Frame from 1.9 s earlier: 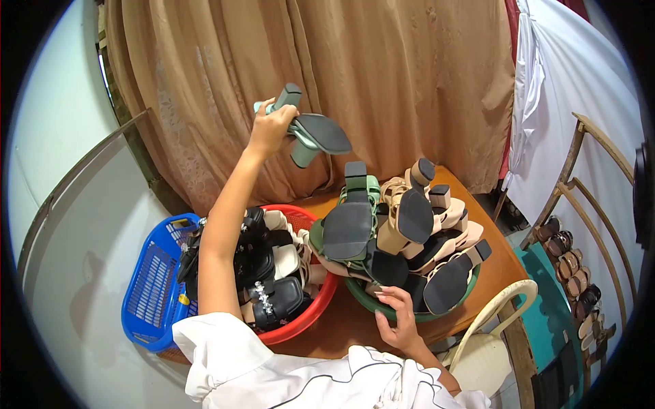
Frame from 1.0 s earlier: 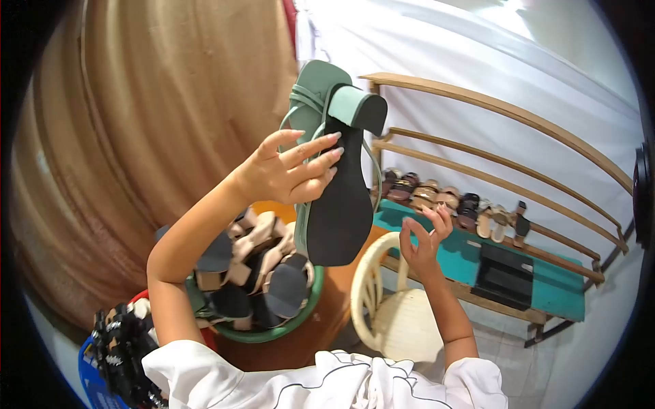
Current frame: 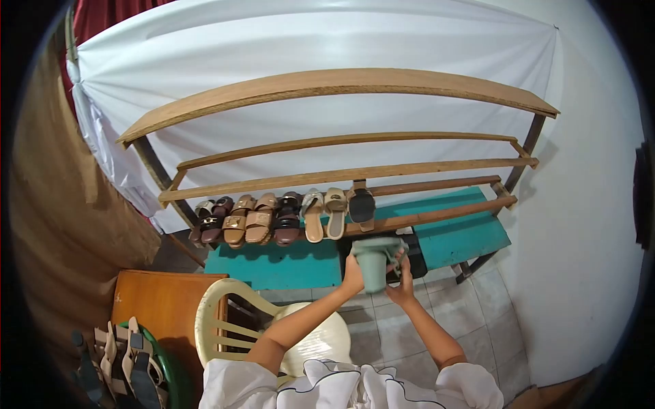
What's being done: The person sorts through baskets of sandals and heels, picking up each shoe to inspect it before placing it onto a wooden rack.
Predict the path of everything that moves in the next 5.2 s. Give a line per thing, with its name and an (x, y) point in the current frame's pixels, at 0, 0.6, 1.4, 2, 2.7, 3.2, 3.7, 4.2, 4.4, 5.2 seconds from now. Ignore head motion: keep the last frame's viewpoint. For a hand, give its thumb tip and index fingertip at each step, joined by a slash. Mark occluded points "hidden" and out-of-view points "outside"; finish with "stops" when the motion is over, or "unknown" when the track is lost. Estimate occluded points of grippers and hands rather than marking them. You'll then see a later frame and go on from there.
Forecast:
pair of pale mint strappy heeled sandals: (377, 261) (397, 228) (386, 204) stops
left hand: (387, 264)/(375, 248) (379, 228)/(368, 213) (368, 239)/(363, 213) (367, 239)/(362, 214) (242, 298)/(221, 284) (145, 396)/(133, 393) unknown
right hand: (377, 279)/(392, 256) (402, 222)/(404, 224) (392, 189)/(396, 200) (396, 190)/(403, 196) (264, 257)/(271, 239) (163, 362)/(153, 347) (122, 383)/(117, 379) (96, 376)/(97, 375) (93, 378)/(92, 371) (90, 366)/(88, 360)

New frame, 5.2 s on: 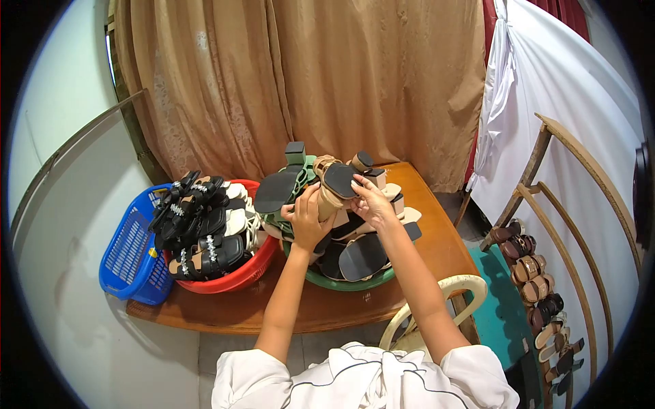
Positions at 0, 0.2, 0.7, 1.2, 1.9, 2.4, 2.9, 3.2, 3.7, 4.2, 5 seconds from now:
pair of tan round-heeled sandals: (341, 183) (340, 182) (350, 183) (368, 194) (429, 233) (459, 265) (491, 298) (520, 345) outside hidden hidden
left hand: (334, 207)/(320, 189) (333, 209)/(316, 193) (348, 223)/(326, 205) (361, 234)/(352, 223) (401, 208)/(422, 206) (460, 247)/(460, 237) (500, 296)/(497, 278) (530, 340)/(530, 332) (534, 408)/(534, 399) (543, 398)/(556, 378) (545, 392)/(558, 373)
right hand: (353, 182)/(354, 175) (357, 186)/(357, 175) (369, 205)/(370, 184) (386, 210)/(386, 191) (440, 257)/(446, 231) (467, 284)/(471, 266) (490, 318)/(500, 309) (508, 367)/(509, 360) outside unknown

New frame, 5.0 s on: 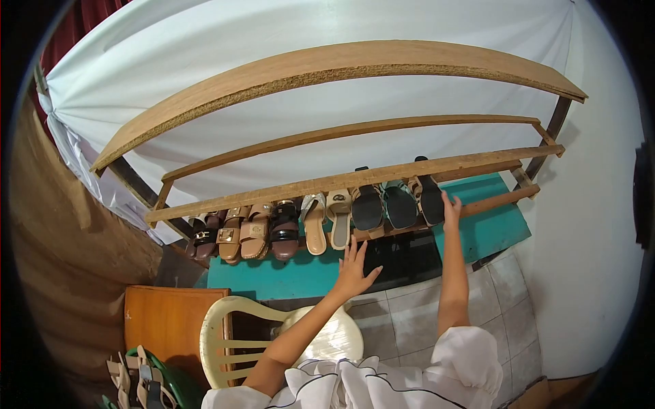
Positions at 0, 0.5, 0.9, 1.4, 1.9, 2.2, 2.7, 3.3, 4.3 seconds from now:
pair of tan round-heeled sandals: (428, 196) (402, 221) stops
left hand: (380, 270)/(364, 243) (284, 326)/(261, 310) (197, 403)/(184, 399) unknown
right hand: (444, 195)/(453, 198) (304, 321)/(310, 308) (222, 390)/(211, 381) outside outside outside outside outside outside

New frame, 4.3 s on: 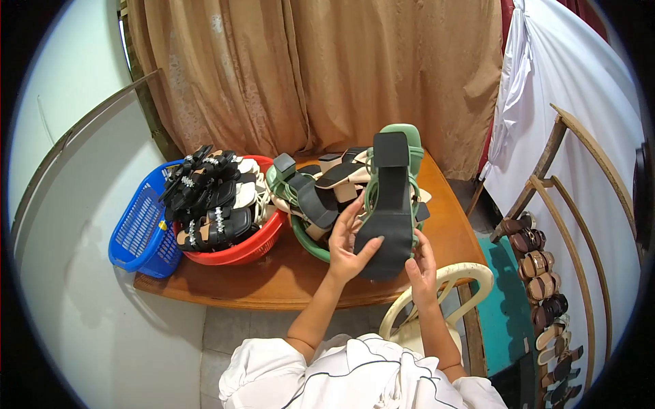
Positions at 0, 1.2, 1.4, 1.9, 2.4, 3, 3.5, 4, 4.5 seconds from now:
pair of green block-heeled sandals: (390, 202) (368, 241) (376, 243) (391, 247) (452, 271) (528, 351) outside hidden hidden
left hand: (380, 241)/(358, 199) (377, 242)/(365, 227) (384, 247)/(370, 231) (401, 249)/(385, 232) (465, 275)/(454, 251) (536, 355)/(538, 338) outside/(533, 399) (537, 408)/(550, 393) (546, 391)/(558, 374)
right hand: (407, 259)/(413, 228) (393, 281)/(401, 274) (400, 285)/(408, 279) (413, 285)/(422, 275) (447, 321)/(461, 297) (504, 380)/(514, 372) outside unknown

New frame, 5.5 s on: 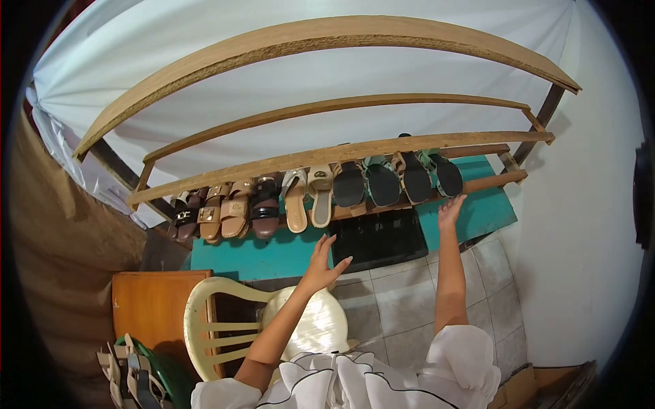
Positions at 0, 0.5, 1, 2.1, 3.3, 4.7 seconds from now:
pair of green block-heeled sandals: outside outside outside outside hidden (407, 377)
left hand: (349, 261)/(334, 236) (252, 307)/(227, 290) (165, 397)/(147, 395) outside unknown
right hand: (462, 195)/(454, 199) (277, 300)/(291, 282) (181, 372)/(170, 351) outside outside (431, 397)/(429, 367)

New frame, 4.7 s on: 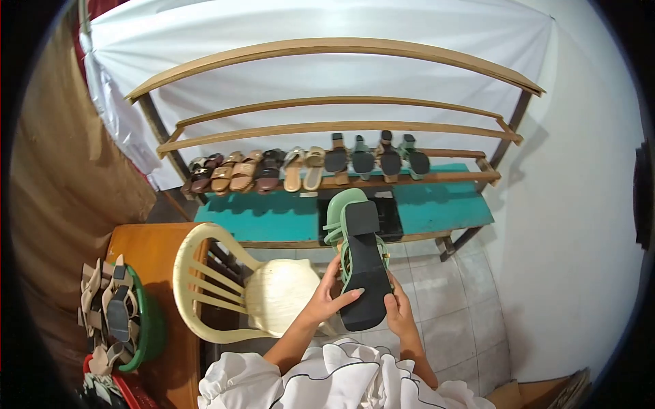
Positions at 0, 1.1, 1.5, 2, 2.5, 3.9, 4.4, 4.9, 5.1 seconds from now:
pair of green block-heeled sandals: (358, 260) (459, 180) (458, 164) (442, 154) (440, 152) (440, 157) (440, 157) (440, 157) hidden
left hand: (360, 293)/(345, 250) (457, 194)/(443, 180) (450, 173)/(441, 157) (441, 175)/(435, 159) (442, 175)/(436, 158) (424, 212)/(408, 204) unknown
right hand: (384, 295)/(383, 271) (466, 195)/(467, 191) (463, 173)/(463, 171) (446, 154)/(445, 157) (445, 153)/(443, 156) (436, 210)/(428, 190) (406, 327)/(385, 313) (369, 395)/(340, 392) unknown

